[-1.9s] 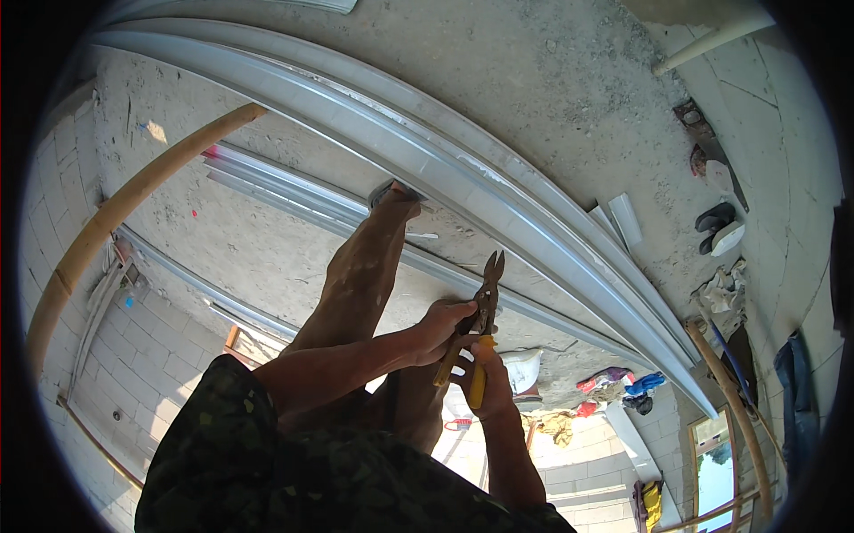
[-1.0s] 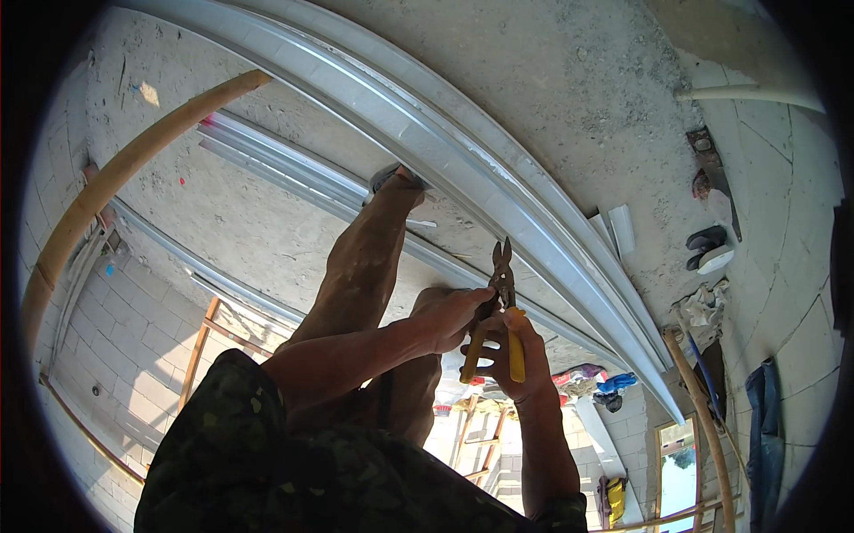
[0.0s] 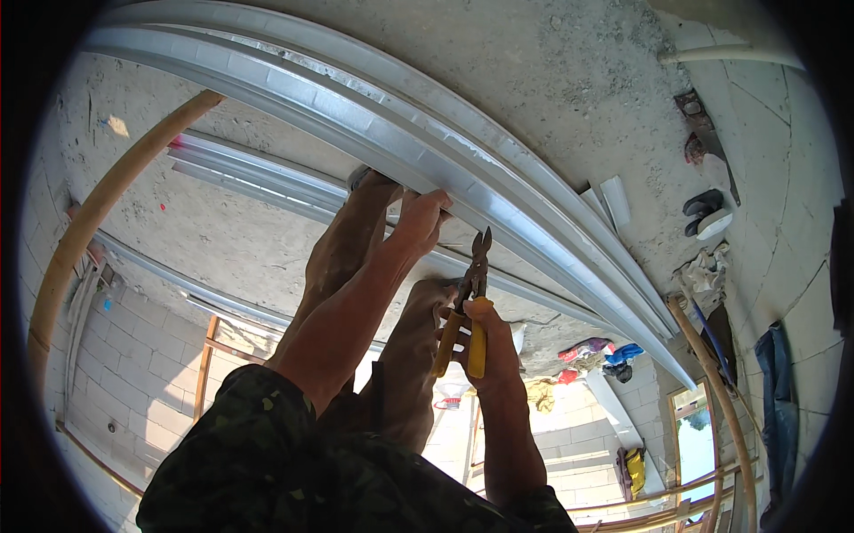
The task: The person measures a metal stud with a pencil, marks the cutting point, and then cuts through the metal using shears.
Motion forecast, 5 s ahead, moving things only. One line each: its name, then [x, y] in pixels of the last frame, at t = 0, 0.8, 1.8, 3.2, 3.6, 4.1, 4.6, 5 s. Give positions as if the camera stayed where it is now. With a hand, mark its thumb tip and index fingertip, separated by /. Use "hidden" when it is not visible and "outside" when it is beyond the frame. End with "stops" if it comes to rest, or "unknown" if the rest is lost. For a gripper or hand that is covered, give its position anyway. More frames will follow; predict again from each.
yellow-handled metal shears: [474, 290] [482, 283] [466, 267] [461, 259] [460, 258] [463, 264] [469, 277] [475, 278]
left hand: [450, 195]/[444, 180] [448, 198]/[445, 186] [443, 191]/[444, 187] [449, 323]/[445, 297] [443, 324]/[439, 292] [452, 333]/[435, 289] [443, 200]/[423, 198] [460, 199]/[455, 179]
right hand: [472, 305]/[454, 309] [490, 296]/[473, 298] [454, 281]/[444, 286] [434, 276]/[430, 282] [435, 280]/[432, 282] [432, 303]/[432, 295] [453, 299]/[444, 299] [466, 303]/[459, 298]

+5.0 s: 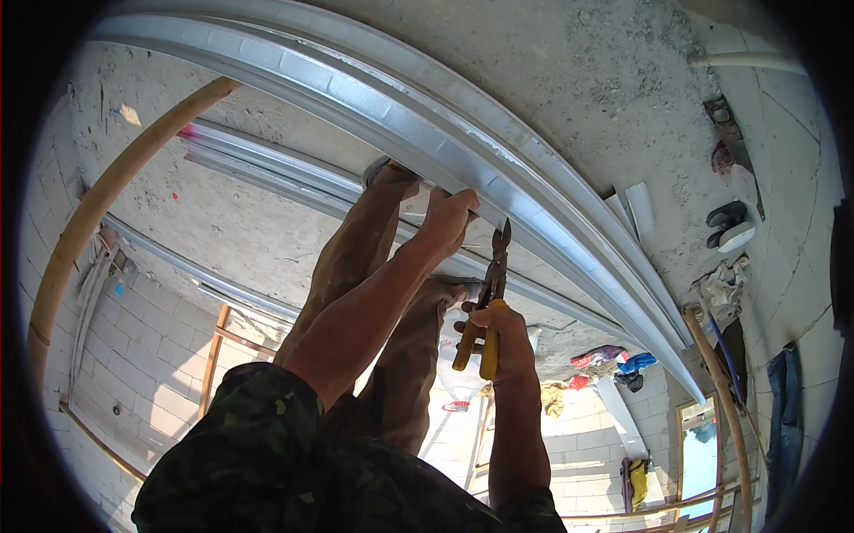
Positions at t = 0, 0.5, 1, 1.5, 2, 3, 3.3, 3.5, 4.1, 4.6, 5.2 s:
yellow-handled metal shears: [491, 288] [492, 286] [487, 276] [484, 267] [485, 265] [486, 256] [482, 258] [478, 254] [483, 233] [490, 244] [498, 256]
long silver metal stud: [470, 173] [471, 175] [474, 171] [480, 175] [479, 174] [488, 168] [494, 171] [492, 167] [493, 155] [503, 166] [499, 165]
left hand: [479, 201]/[474, 179] [478, 205]/[474, 188] [479, 226]/[461, 212] [483, 357]/[454, 299] [480, 355]/[462, 298] [474, 335]/[454, 279] [458, 340]/[433, 274] [451, 286]/[419, 259] [493, 279]/[486, 280] [461, 155]/[459, 164] [484, 271]/[500, 282]
right hand: [481, 315]/[472, 308] [481, 302]/[475, 301] [468, 294]/[463, 289] [461, 293]/[458, 283] [458, 289]/[457, 288] [459, 279]/[455, 283] [446, 292]/[443, 296] [444, 285]/[440, 292] [448, 269]/[447, 275] [456, 281]/[454, 287] [481, 295]/[487, 289]

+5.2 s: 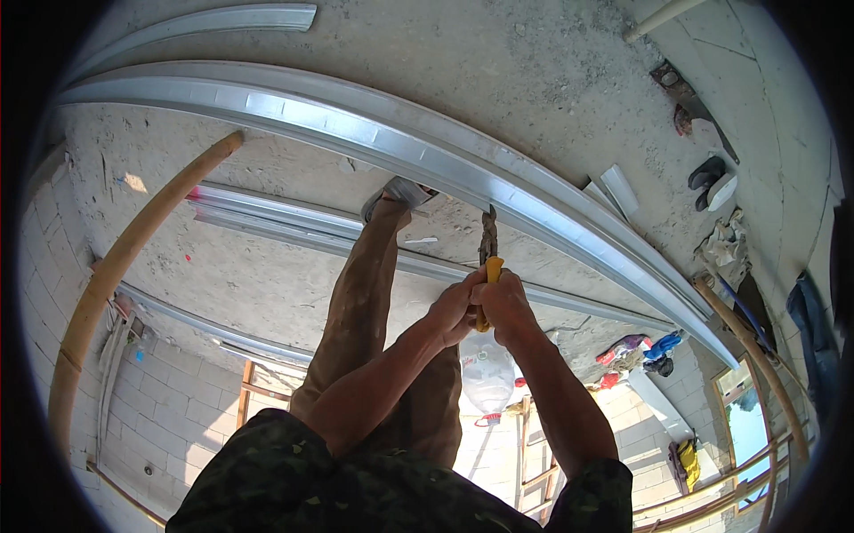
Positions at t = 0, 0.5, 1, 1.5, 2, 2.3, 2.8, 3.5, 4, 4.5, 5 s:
yellow-handled metal shears: [488, 253] [490, 248] [497, 269] [523, 258] [523, 311] [525, 299] [519, 285] [552, 341] [514, 328] [503, 345] [510, 328]
left hand: [478, 268]/[496, 278] [477, 283]/[473, 288] [480, 302]/[477, 306] [499, 286]/[501, 285] [501, 314]/[505, 327] [489, 314]/[501, 320] [499, 304]/[510, 301] [529, 349]/[534, 347] [446, 268]/[437, 254] [540, 250]/[513, 193] [784, 340]/[773, 254]
right hand: [479, 287]/[484, 283] [514, 287]/[531, 294] [518, 317]/[526, 322] [527, 314]/[518, 308] [495, 353]/[492, 334] [492, 353]/[485, 330] [511, 330]/[494, 310] [555, 376]/[533, 351] [505, 370]/[486, 350] [496, 367]/[477, 348] [500, 357]/[479, 341]

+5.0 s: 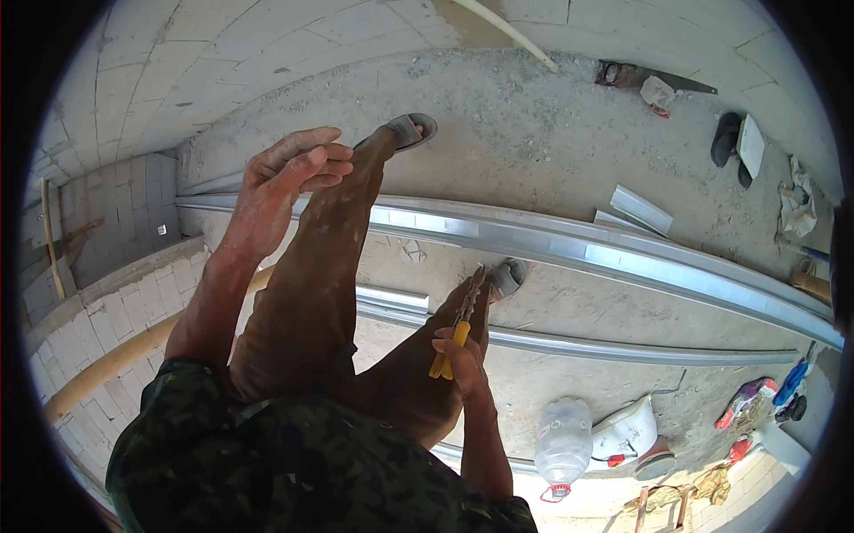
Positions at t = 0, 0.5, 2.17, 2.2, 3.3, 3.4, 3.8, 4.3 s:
yellow-handled metal shears: [460, 322] [444, 281] [457, 251] stops
long silver metal stud: [480, 233] [480, 233] [475, 275] [474, 275] [489, 281] stops
left hand: [317, 153]/[338, 137] [447, 258]/[444, 276] [468, 249]/[469, 267] [468, 249]/[469, 266] [475, 249]/[473, 268] [475, 250]/[473, 268] [474, 244]/[472, 264] [479, 259]/[472, 272]
right hand: [443, 341]/[439, 336] [418, 297]/[419, 301] [429, 266]/[432, 277] [429, 266]/[432, 276] [442, 255]/[458, 267] [446, 256]/[458, 270] [440, 265]/[444, 275] [428, 267]/[433, 280]

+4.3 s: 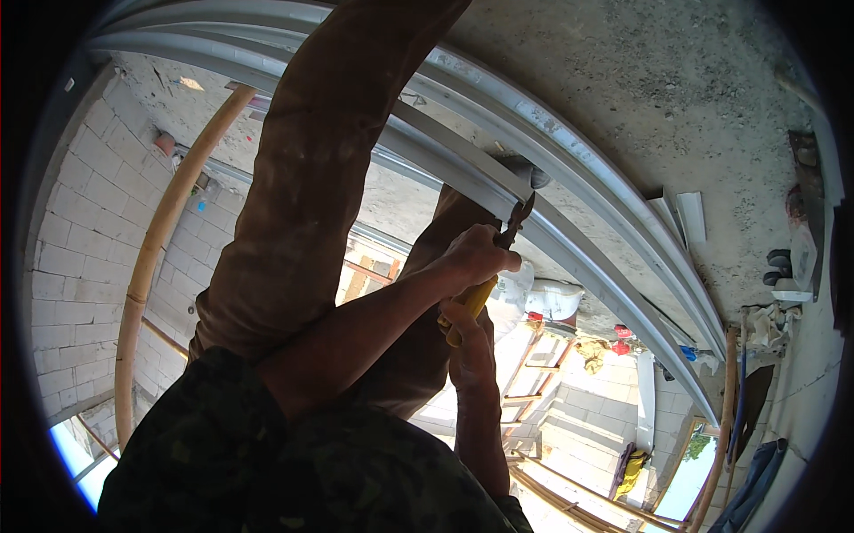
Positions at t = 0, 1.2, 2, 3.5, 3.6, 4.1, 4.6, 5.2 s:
yellow-handled metal shears: [499, 251] [506, 238] [519, 248] [529, 226] [530, 225] [526, 222] [523, 220] [527, 211]
long silver metal stud: [504, 195] [511, 177] [504, 193] [516, 175] [518, 174] [519, 167] [520, 160] [522, 156]
left hand: [517, 264]/[499, 261] [510, 264]/[495, 264] [491, 181]/[501, 155] [517, 227]/[519, 259] [519, 228]/[518, 261] [518, 218]/[517, 250] [542, 234]/[523, 252] [542, 254]/[525, 262]
right hand: [454, 307]/[452, 294] [453, 294]/[461, 283] [479, 309]/[485, 305] [545, 258]/[525, 250] [545, 257]/[524, 249] [518, 250]/[493, 250] [490, 264]/[479, 269] [496, 254]/[492, 261]

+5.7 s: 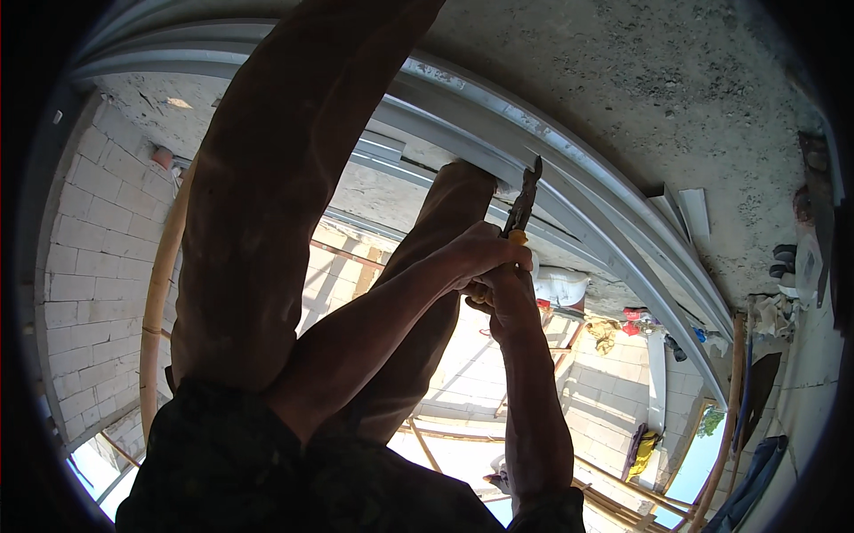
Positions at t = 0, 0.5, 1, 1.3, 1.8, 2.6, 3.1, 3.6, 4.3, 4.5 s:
yellow-handled metal shears: [516, 224] [517, 239] [486, 299] [465, 326] [473, 311] [441, 276] [428, 261] [432, 264] [452, 260] [454, 270]
long silver metal stud: [507, 160] [536, 174] [491, 231] [473, 259] [492, 256] [480, 270] [466, 243] [459, 209] [473, 216] [475, 228]
left hand: [528, 265]/[515, 264] [540, 194]/[510, 154] [473, 199]/[460, 190] [447, 230]/[431, 218] [487, 251]/[454, 206] [413, 285]/[432, 223] [407, 262]/[442, 205] [414, 297]/[426, 247] [478, 290]/[467, 292] [474, 307]/[466, 300]
right hand: [478, 263]/[478, 264] [474, 273]/[474, 278] [441, 352]/[451, 354] [423, 370]/[438, 370] [432, 334]/[447, 330] [431, 260]/[449, 251] [421, 271]/[447, 262] [414, 294]/[441, 283] [415, 291]/[445, 286] [417, 293]/[446, 288]

